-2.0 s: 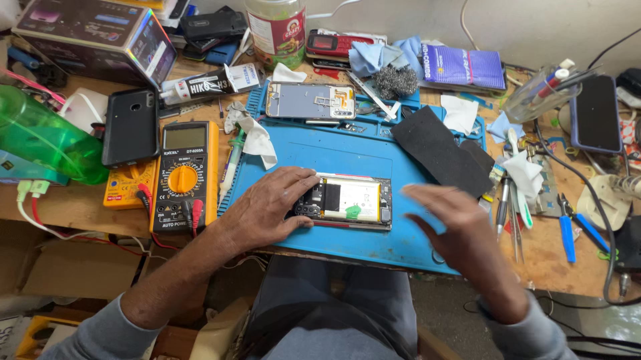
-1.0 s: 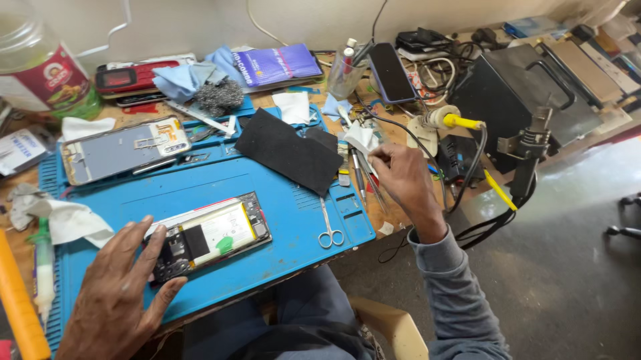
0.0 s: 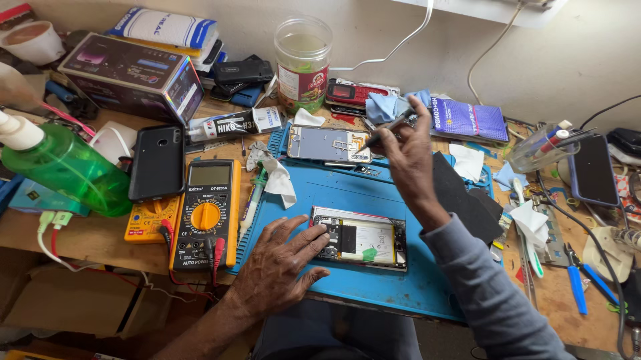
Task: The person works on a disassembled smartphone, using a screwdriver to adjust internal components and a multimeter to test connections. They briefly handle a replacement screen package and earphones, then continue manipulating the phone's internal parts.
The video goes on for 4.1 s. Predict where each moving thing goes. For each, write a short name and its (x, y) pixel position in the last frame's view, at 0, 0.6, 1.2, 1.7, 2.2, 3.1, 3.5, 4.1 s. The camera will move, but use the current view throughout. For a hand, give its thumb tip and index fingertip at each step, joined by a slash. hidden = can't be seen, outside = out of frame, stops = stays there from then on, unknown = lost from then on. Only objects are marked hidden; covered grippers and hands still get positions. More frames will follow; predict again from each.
black and silver precision screwdriver: (386, 130) (370, 134) (375, 130) (372, 206) (369, 205) (368, 206) (367, 207) (350, 221)
right hand: (383, 130)/(411, 97) (369, 132)/(391, 100) (375, 131)/(399, 103) (368, 198)/(391, 166) (363, 201)/(385, 171) (362, 201)/(385, 171) (362, 201)/(385, 171) (348, 226)/(352, 199)

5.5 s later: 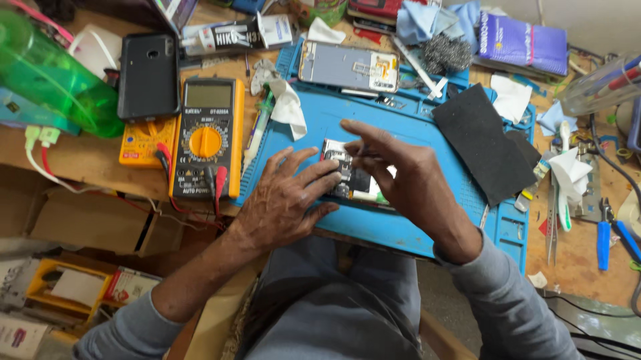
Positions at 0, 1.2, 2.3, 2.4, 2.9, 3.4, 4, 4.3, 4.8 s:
opened smartphone with black printed screen film: (367, 177) (372, 179) (412, 150) (404, 157) (373, 166) (373, 144) (394, 136) (388, 173) (364, 197)
black and silver precision screwdriver: (361, 155) hidden (464, 204) stops
white multi-head charging cable: (138, 199) (138, 199) (160, 234) (153, 237) (168, 272) (139, 238) (135, 246) (187, 303) (187, 303)
left hand: (336, 210)/(337, 175) (332, 207)/(336, 178) (160, 249)/(153, 239) (172, 252)/(169, 241) (214, 262)/(214, 247) (190, 241)/(183, 230) (153, 239)/(135, 231) (185, 278)/(167, 262) (405, 283)/(452, 291)
right hand: (353, 162)/(352, 117) (433, 201)/(436, 175) (406, 200)/(402, 195) (401, 217)/(395, 206) (405, 195)/(388, 187) (383, 183)/(378, 158) (396, 158)/(396, 142) (400, 196)/(390, 180) (421, 218)/(393, 188)

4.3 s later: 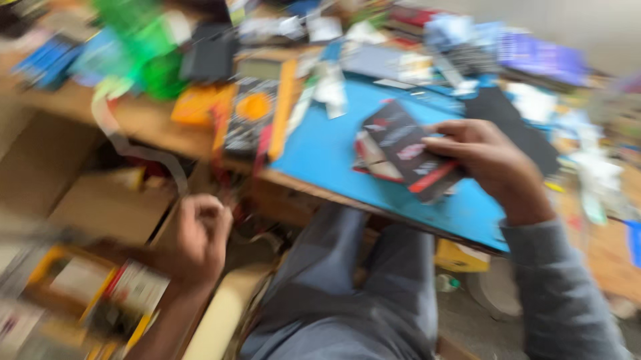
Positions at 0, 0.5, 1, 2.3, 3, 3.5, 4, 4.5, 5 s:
opened smartphone with black printed screen film: (411, 150) (395, 150) (408, 162) (396, 157) stops
white multi-head charging cable: (175, 170) (175, 170) (175, 170) (198, 217) (132, 226) (222, 258) (199, 247) (198, 234) (180, 234)
left hand: (230, 212)/(216, 197) (438, 183)/(482, 171) (447, 179)/(480, 164) (210, 214)/(204, 209) (65, 209)/(70, 200) (116, 222)/(126, 219) (175, 238)/(182, 243) (196, 235)/(209, 234) (123, 218)/(135, 213)
right hand: (428, 142)/(417, 136) (449, 140)/(424, 124) (458, 140)/(429, 130) (386, 196)/(385, 170) (270, 271)/(269, 271) (442, 319)/(429, 310) (367, 266)/(367, 250) (288, 260)/(281, 233) (253, 299)/(233, 265)

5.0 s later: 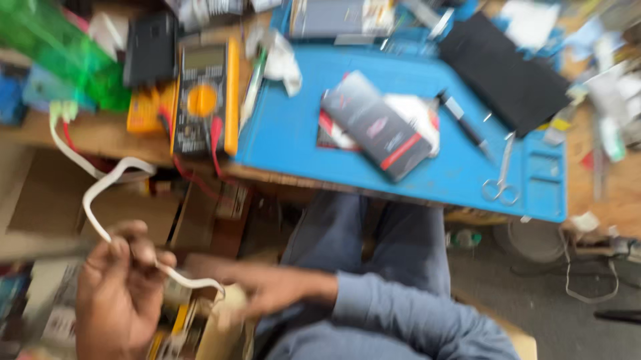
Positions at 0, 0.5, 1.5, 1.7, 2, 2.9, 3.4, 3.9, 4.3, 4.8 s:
opened smartphone with black printed screen film: (376, 125) (376, 125) (376, 125) (376, 125) (376, 125) (376, 125) (401, 143) (407, 144) (405, 146) (395, 146)
white multi-head charging cable: (150, 260) (170, 277) (303, 229) (304, 253) (333, 255) (338, 204) (376, 214) (404, 230) (404, 233) (397, 231)
left hand: (93, 255)/(106, 247) (20, 269)/(34, 253) (303, 247)/(307, 222) (386, 209)/(399, 184) (448, 217)/(459, 205) (420, 199)/(443, 158) (417, 177)/(487, 122) (435, 182)/(500, 132) (435, 186)/(495, 138) (422, 185)/(492, 137)
right hand: (232, 314)/(211, 281) (356, 306)/(357, 306) (441, 229)/(437, 221) (440, 227)/(432, 216) (430, 228)/(425, 221) (450, 211)/(448, 196) (482, 188)/(473, 182) (488, 173)/(463, 180) (480, 177)/(461, 179) (478, 175)/(461, 188)

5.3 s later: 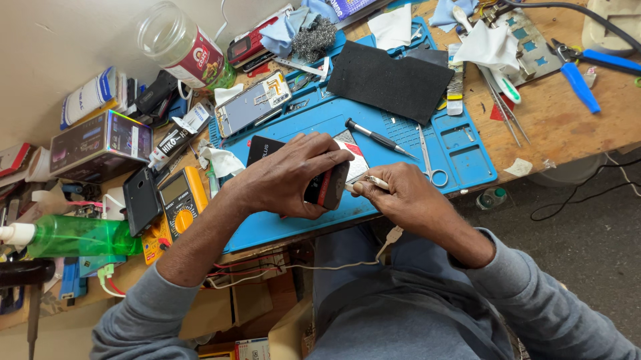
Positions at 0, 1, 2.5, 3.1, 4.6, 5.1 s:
opened smartphone with black printed screen film: (302, 175) (283, 158) (323, 232) (341, 277) (346, 253) (345, 223)
white multi-head charging cable: (280, 267) (237, 269) outside outside outside (257, 345)
left hand: (322, 209)/(351, 157) (309, 210)/(347, 172) (304, 282)/(308, 267) outside/(337, 347) (335, 339)/(330, 314) (326, 334)/(315, 299)
right hand: (359, 184)/(354, 191) (332, 190)/(336, 145) (334, 281)/(331, 265) (359, 352)/(355, 334) (369, 306)/(365, 280) (370, 247)/(371, 228)

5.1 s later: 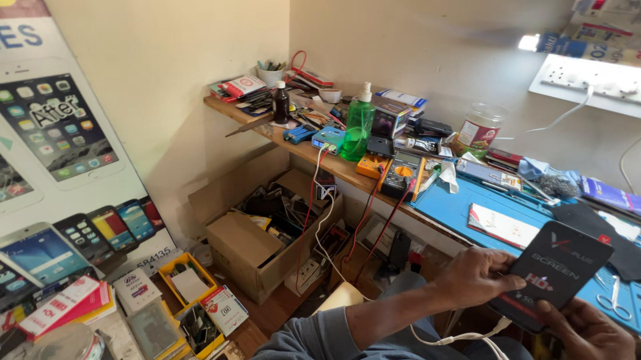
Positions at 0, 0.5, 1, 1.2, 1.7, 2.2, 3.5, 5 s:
opened smartphone with black printed screen film: (551, 274) (552, 291) (559, 293) (584, 292) (580, 277) (575, 278) (533, 303) (533, 325)
white multi-head charging cable: (346, 280) (361, 275) (373, 272) (376, 275) (384, 277) (382, 278) (371, 266) (383, 275)
left hand: (521, 286)/(519, 269) (526, 295)/(532, 284) (536, 279)/(538, 292) (539, 319)/(544, 311) (543, 318)/(544, 314) (528, 317)/(537, 314) (533, 263)/(541, 254) (545, 293)/(556, 294)
right hand: (546, 307)/(554, 303) (546, 318)/(544, 305) (555, 320)/(553, 313) (574, 320)/(571, 311) (550, 324)/(575, 295) (551, 332)/(572, 297) (541, 316)/(541, 314) (587, 315)/(584, 309)

